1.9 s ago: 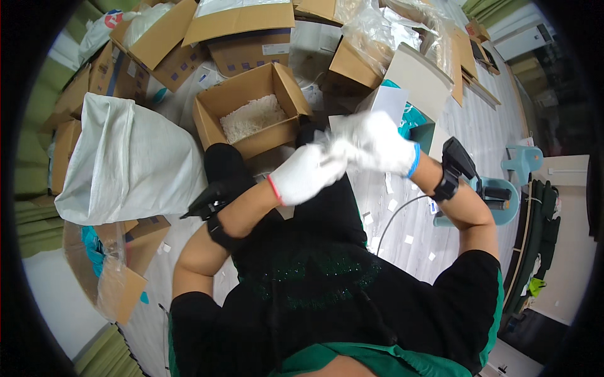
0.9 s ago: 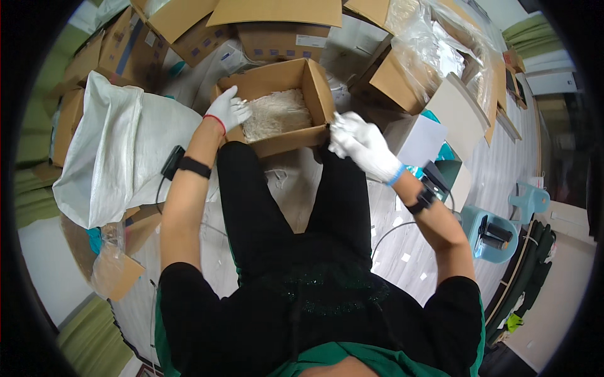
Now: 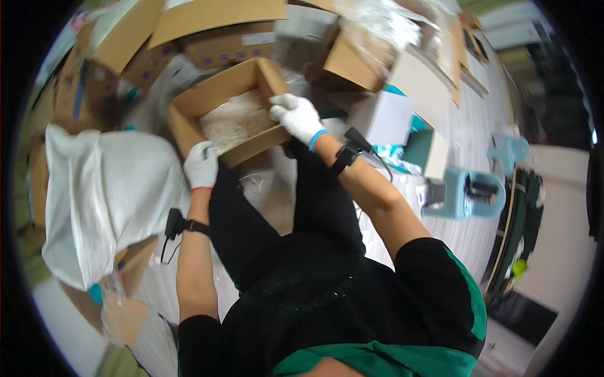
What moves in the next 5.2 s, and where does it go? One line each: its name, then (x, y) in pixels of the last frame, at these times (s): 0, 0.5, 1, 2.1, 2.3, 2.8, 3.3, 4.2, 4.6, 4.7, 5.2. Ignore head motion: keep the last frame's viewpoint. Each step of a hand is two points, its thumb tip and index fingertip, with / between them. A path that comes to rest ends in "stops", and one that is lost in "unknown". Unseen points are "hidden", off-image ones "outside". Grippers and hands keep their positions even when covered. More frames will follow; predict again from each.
stack of teal face masks: hidden hidden hidden (377, 147) (373, 154) (363, 148) (363, 153) (348, 129) (340, 124) (345, 130) (348, 141)
left hand: (209, 148)/(209, 145) (203, 148)/(197, 135) (243, 161)/(240, 152) (331, 103)/(339, 92) (325, 109)/(332, 95) (341, 147)/(348, 142) (338, 151)/(353, 158) (340, 134)/(350, 129) (341, 145)/(339, 142) (350, 149)/(347, 144) (291, 100)/(304, 100)
right hand: (279, 109)/(276, 106) (401, 133)/(408, 130) (381, 125)/(381, 126) (392, 139)/(389, 125) (389, 136)/(386, 124) (385, 133)/(374, 120) (387, 154)/(386, 129) (372, 122)/(363, 118) (358, 145)/(361, 161) (358, 142)/(361, 160) (346, 180)/(344, 172)

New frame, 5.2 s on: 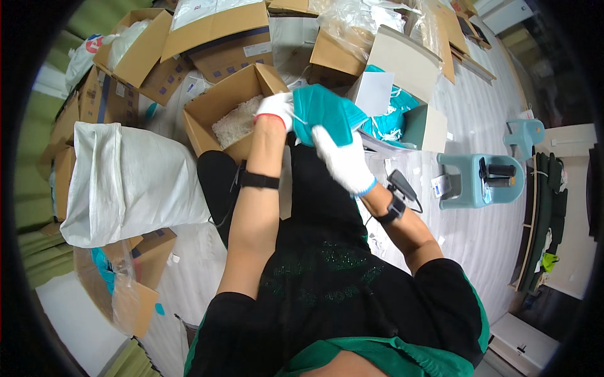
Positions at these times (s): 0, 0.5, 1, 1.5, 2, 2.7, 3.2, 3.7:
stack of teal face masks: (327, 115) (343, 92) (329, 99) (324, 108) (291, 142) (260, 160) (259, 167) (72, 66)
bundle of white ear straps: hidden hidden hidden (300, 154) (278, 136) (257, 142) (260, 147) (220, 127)
left hand: (278, 91)/(290, 90) (315, 118)/(304, 99) (311, 107)/(312, 93) (288, 111)/(286, 124) (262, 117)/(266, 116) (234, 133)/(237, 131) (230, 139)/(233, 139) (212, 130)/(225, 126)
right hand: (315, 140)/(314, 134) (348, 100)/(330, 103) (307, 124)/(315, 122) (326, 115)/(326, 117) (292, 149)/(292, 161) (262, 165)/(276, 176) (261, 172)/(274, 180) (87, 101)/(95, 72)

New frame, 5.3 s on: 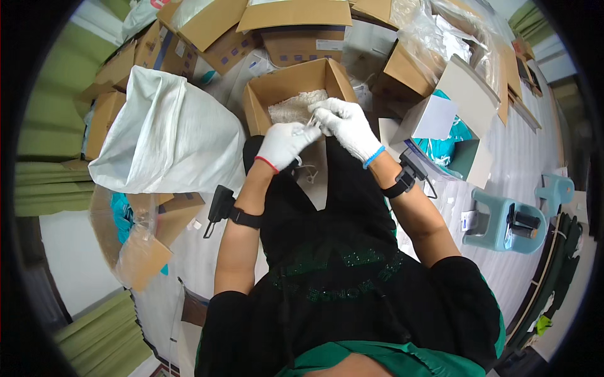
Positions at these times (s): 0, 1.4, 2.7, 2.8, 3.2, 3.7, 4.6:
bundle of white ear straps: (312, 124) (317, 136) (298, 124) (310, 127) (311, 128) (325, 155) (246, 131)
left hand: (309, 127)/(308, 129) (296, 107)/(293, 109) (287, 88)/(275, 106) (289, 87)/(275, 107) (285, 93)/(274, 113) (335, 146)/(321, 150) (255, 129)/(253, 131)
right hand: (320, 112)/(314, 115) (339, 156)/(335, 164) (345, 124)/(334, 137) (339, 117)/(324, 133) (333, 123)/(319, 140) (334, 139)/(335, 150) (312, 117)/(308, 119)

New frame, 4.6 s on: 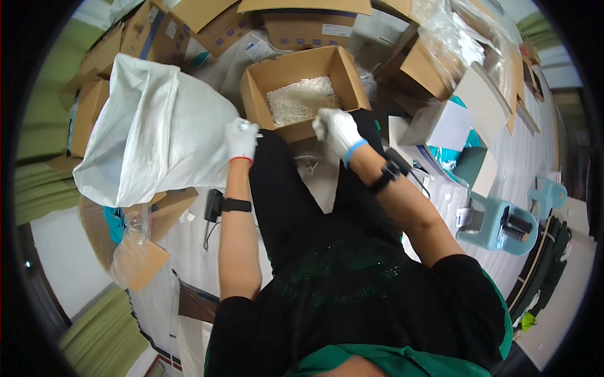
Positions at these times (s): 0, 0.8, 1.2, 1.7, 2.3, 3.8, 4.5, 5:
bundle of white ear straps: (245, 127) (322, 93) (331, 96) hidden hidden hidden hidden hidden
stack of teal face masks: hidden hidden hidden hidden hidden (483, 134) (473, 128) (443, 148)
left hand: (255, 124)/(253, 126) (318, 75)/(322, 80) (336, 84)/(329, 78) (373, 116)/(361, 100) (388, 127)/(386, 122) (483, 134)/(484, 126) (466, 100)/(469, 110) (414, 69)/(415, 78)
right hand: (320, 113)/(314, 115) (392, 156)/(383, 159) (436, 169)/(429, 171) (446, 147)/(450, 146) (456, 130)/(455, 124) (500, 125)/(510, 116) (471, 138)/(470, 123) (448, 168)/(461, 147)

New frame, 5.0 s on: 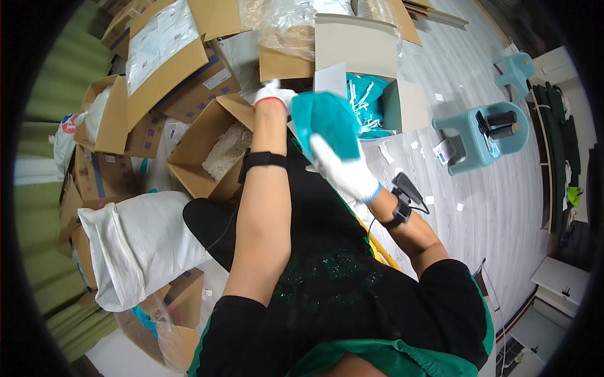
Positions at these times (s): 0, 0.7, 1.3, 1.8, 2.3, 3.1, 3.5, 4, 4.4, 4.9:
stack of teal face masks: (326, 124) (326, 101) (309, 105) (289, 135) (239, 162) hidden hidden hidden hidden hidden
bundle of white ear straps: hidden hidden (293, 162) (229, 157) (193, 154) (177, 196) (192, 195) (193, 195) (197, 205) (218, 189)
left hand: (267, 74)/(272, 80) (327, 139)/(313, 116) (297, 120)/(306, 125) (272, 122)/(273, 122) (181, 151)/(188, 150) (151, 191)/(163, 188) (146, 187)/(154, 188) (150, 187)/(154, 187) (149, 189)/(154, 192) (221, 196)/(224, 196)
right hand: (315, 150)/(316, 119) (307, 129)/(331, 153) (310, 119)/(308, 109) (276, 153)/(282, 159) (235, 187)/(234, 173) (152, 179)/(153, 182) (193, 171)/(187, 187) (207, 189)/(206, 194) (203, 199)/(200, 207) (212, 169)/(217, 176)

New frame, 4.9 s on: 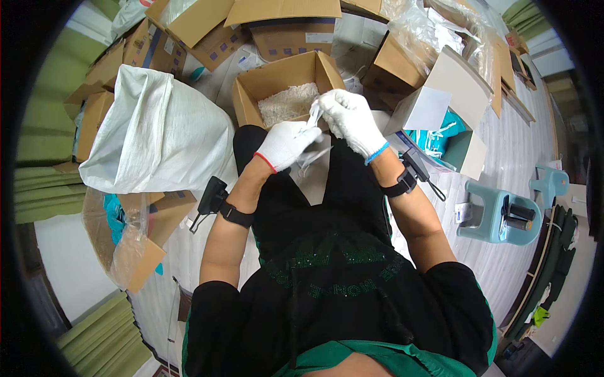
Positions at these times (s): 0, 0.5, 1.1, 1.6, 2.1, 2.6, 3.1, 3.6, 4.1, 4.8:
bundle of white ear straps: (313, 121) (300, 129) (306, 124) (256, 100) (287, 111) (280, 115) (303, 149) (299, 137) (235, 115) (289, 95)
left hand: (312, 128)/(309, 131) (279, 96)/(288, 108) (297, 103)/(302, 106) (238, 79)/(233, 87) (260, 78)/(253, 86) (246, 86)/(243, 93) (308, 124)/(299, 138) (286, 118)/(285, 118) (235, 105)/(235, 110) (286, 84)/(287, 91)
right hand: (325, 100)/(323, 109) (311, 115)/(306, 125) (318, 142)/(317, 150) (328, 131)/(321, 135) (320, 103)/(296, 115) (317, 127)/(307, 138) (310, 134)/(311, 142) (308, 146)/(304, 160) (319, 129)/(316, 137) (387, 159)/(380, 160)

